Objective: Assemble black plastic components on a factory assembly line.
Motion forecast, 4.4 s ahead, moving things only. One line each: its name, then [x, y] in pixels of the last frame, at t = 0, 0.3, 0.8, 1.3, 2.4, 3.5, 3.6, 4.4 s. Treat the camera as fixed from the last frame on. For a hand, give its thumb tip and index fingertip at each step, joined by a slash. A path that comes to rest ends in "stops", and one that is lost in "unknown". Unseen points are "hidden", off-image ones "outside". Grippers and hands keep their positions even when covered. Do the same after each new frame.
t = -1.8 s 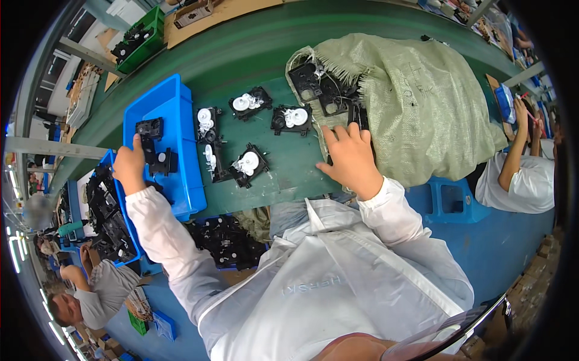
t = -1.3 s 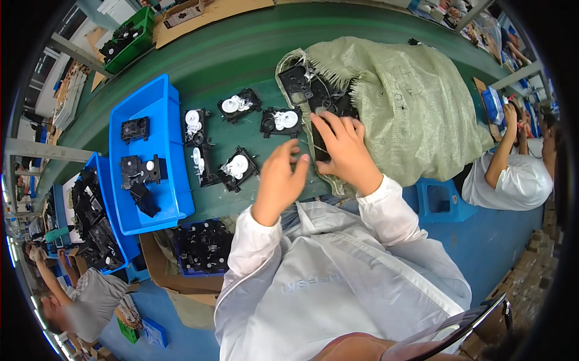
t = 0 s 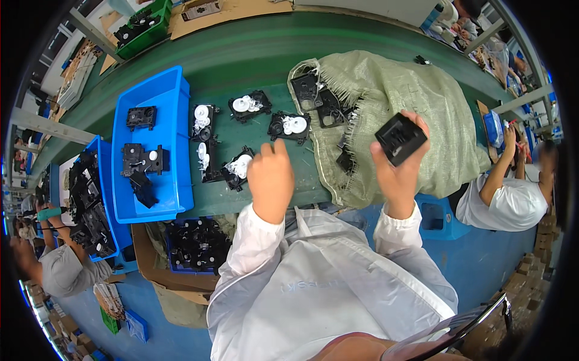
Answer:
black base with white gears: [290, 126] [293, 127] [306, 135] [309, 143] [301, 128] [299, 132] [300, 133] [291, 130]
black plastic cover: [401, 138] [346, 135] [342, 142] [350, 137] [326, 124] [322, 128] [318, 129] [315, 130]
left hand: [284, 161]/[278, 149] [280, 137]/[286, 108] [306, 157]/[286, 128] [277, 129]/[298, 130] [297, 130]/[284, 119] [301, 134]/[294, 133] [301, 134]/[294, 134] [325, 157]/[292, 124]
right hand: [375, 143]/[415, 116] [328, 146]/[356, 116] [322, 155]/[353, 124] [333, 154]/[357, 114] [340, 156]/[326, 126] [343, 152]/[321, 131] [341, 153]/[319, 132] [333, 157]/[322, 102]

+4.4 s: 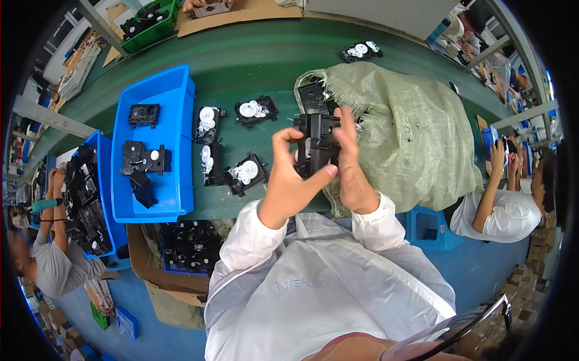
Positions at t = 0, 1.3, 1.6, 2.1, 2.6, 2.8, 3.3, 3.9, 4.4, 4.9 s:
black base with white gears: [308, 144] hidden [162, 128] stops
black base with white gears: [354, 52] [354, 52] [315, 42] [320, 85] [299, 149] stops
black base with white gears: [371, 49] [371, 49] [371, 49] [371, 49] [371, 49] [320, 32] [522, 102] [462, 157] [429, 136] [383, 129]
black plastic cover: hidden [304, 91] [338, 121] [406, 168] [418, 185] [415, 178] [398, 150] [362, 132] [352, 128] [346, 126]
left hand: [332, 169]/[301, 134] [189, 75]/[174, 67] [306, 62]/[289, 32] [282, 111]/[297, 74] [264, 54]/[256, 47] [257, 49]/[252, 48] [274, 12]/[273, 16] [311, 85]/[317, 91] [311, 85]/[317, 93] [311, 94]/[317, 101]
right hand: [343, 171]/[334, 115] [310, 109]/[315, 78] [342, 149]/[351, 98] [398, 181]/[435, 159] [419, 184]/[428, 164] [423, 182]/[419, 166] [421, 148]/[413, 122] [378, 119]/[370, 96] [371, 110]/[360, 92] [367, 109]/[351, 93]

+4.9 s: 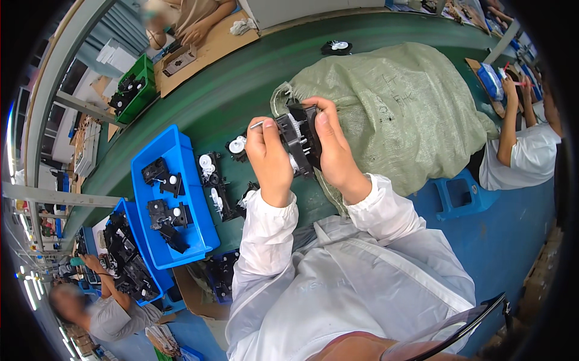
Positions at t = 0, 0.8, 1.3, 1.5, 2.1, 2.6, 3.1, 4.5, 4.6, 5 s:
black base with white gears: [294, 144] [278, 151] [265, 156] [254, 173] [230, 179] [165, 167] [169, 156] stops
black plastic cover: [309, 135] [302, 136] [293, 143] [283, 158] [254, 174] [169, 167] hidden hidden hidden hidden
black base with white gears: [337, 48] [337, 48] [337, 48] [337, 48] [337, 48] [337, 48] [234, 86] [264, 176] [271, 186] [279, 179]
black plastic cover: hidden hidden hidden hidden hidden [310, 124] [314, 132] [332, 134] [316, 139] [304, 149]
left hand: [268, 121]/[278, 122] [268, 125]/[278, 130] [302, 164]/[263, 133] [293, 180]/[267, 154] [263, 186]/[247, 170] [163, 151]/[153, 156] [256, 96]/[238, 99] [241, 149]/[228, 138] [243, 148]/[241, 139] [251, 137]/[252, 130]
right hand: [322, 112]/[303, 103] [311, 125]/[302, 109] [315, 124]/[299, 101] [292, 151]/[279, 124] [259, 148]/[248, 144] [324, 131]/[315, 118] [319, 134]/[320, 124] [347, 106]/[320, 83] [322, 113]/[303, 89] [308, 121]/[285, 105]

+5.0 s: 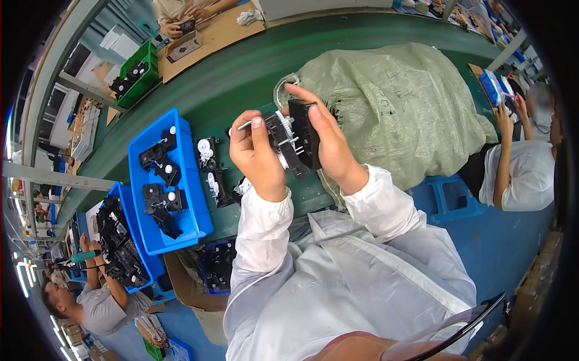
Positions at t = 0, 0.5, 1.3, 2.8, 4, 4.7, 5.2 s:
black base with white gears: [285, 144] [280, 143] [252, 141] [147, 171] stops
black base with white gears: [235, 131] [235, 131] [235, 131] [235, 131] [239, 94] [284, 144] [264, 144]
black plastic cover: hidden hidden hidden [323, 108] [412, 126] [350, 147] [325, 138]
left hand: [253, 119]/[255, 112] [265, 118]/[267, 113] [274, 125]/[268, 110] [206, 140]/[197, 133] [219, 102]/[217, 102] [261, 129]/[262, 132] [238, 135]/[242, 134]
right hand: [312, 105]/[288, 89] [309, 105]/[284, 94] [300, 112]/[284, 93] [330, 110]/[321, 104] [429, 110]/[432, 98] [353, 114]/[332, 115] [362, 111]/[312, 119]

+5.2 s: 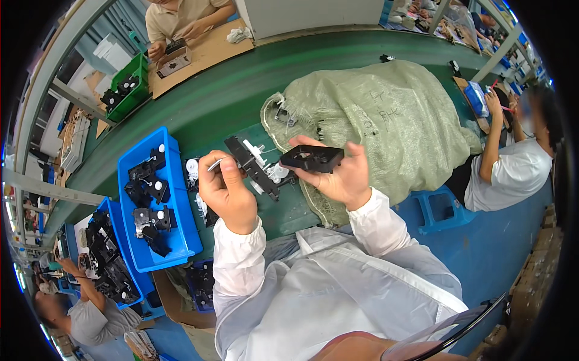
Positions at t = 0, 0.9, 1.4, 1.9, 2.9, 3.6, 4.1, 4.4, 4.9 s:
black base with white gears: [252, 167] [270, 175] [270, 170] [273, 168] [274, 172] [270, 173] [272, 182] [242, 189] [145, 179]
black plastic cover: [312, 159] [297, 165] [291, 160] [289, 162] [285, 168] [279, 166] [275, 185] [244, 193] [147, 181]
left hand: [227, 158]/[231, 157] [244, 155]/[252, 159] [244, 146]/[255, 149] [250, 146]/[257, 149] [248, 154]/[257, 155] [295, 182]/[268, 157] [284, 202]/[267, 184] [255, 206]/[236, 201] [151, 188]/[140, 179]
right hand: [348, 132]/[299, 140] [308, 163]/[291, 137] [299, 132]/[276, 126] [291, 133]/[269, 131] [284, 140]/[267, 140] [297, 132]/[275, 125] [288, 144]/[273, 164] [254, 152]/[250, 156] [292, 113]/[283, 109]

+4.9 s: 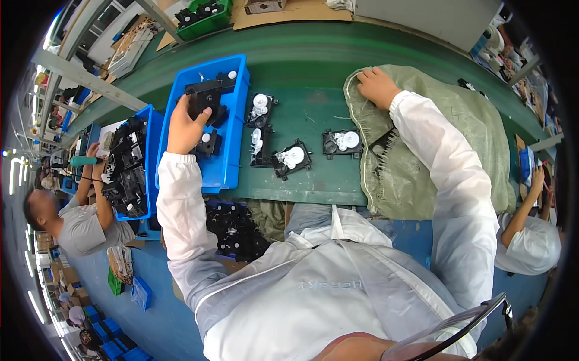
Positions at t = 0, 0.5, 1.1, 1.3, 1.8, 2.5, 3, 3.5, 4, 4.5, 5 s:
black plastic cover: hidden [388, 95] [461, 165] [457, 172] [486, 186] [473, 177] [464, 168] [461, 167] [458, 168] [455, 136] [413, 135]
black base with white gears: hidden hidden [466, 82] [466, 82] [457, 81] [372, 48] [312, 110] stops
black base with white gears: hidden hidden [492, 72] [492, 72] [492, 72] [492, 72] [492, 72] [492, 72] [489, 64] [481, 102] [424, 134]
left hand: [207, 108]/[198, 95] [220, 102]/[210, 82] [443, 76]/[440, 74] [452, 89]/[446, 82] [449, 84]/[447, 85] [350, 41]/[340, 44] [314, 78]/[316, 78] [440, 81]/[444, 62] [439, 86]/[442, 73] [432, 130]/[416, 97] [357, 121]/[377, 116]
right hand: [371, 94]/[364, 86] [399, 108]/[399, 81] [464, 186]/[470, 177] [453, 189]/[467, 184] [483, 190]/[487, 185] [478, 187]/[472, 171] [471, 179]/[463, 163] [465, 176]/[462, 163] [462, 174]/[461, 163] [460, 148]/[449, 122] [417, 142]/[406, 120]

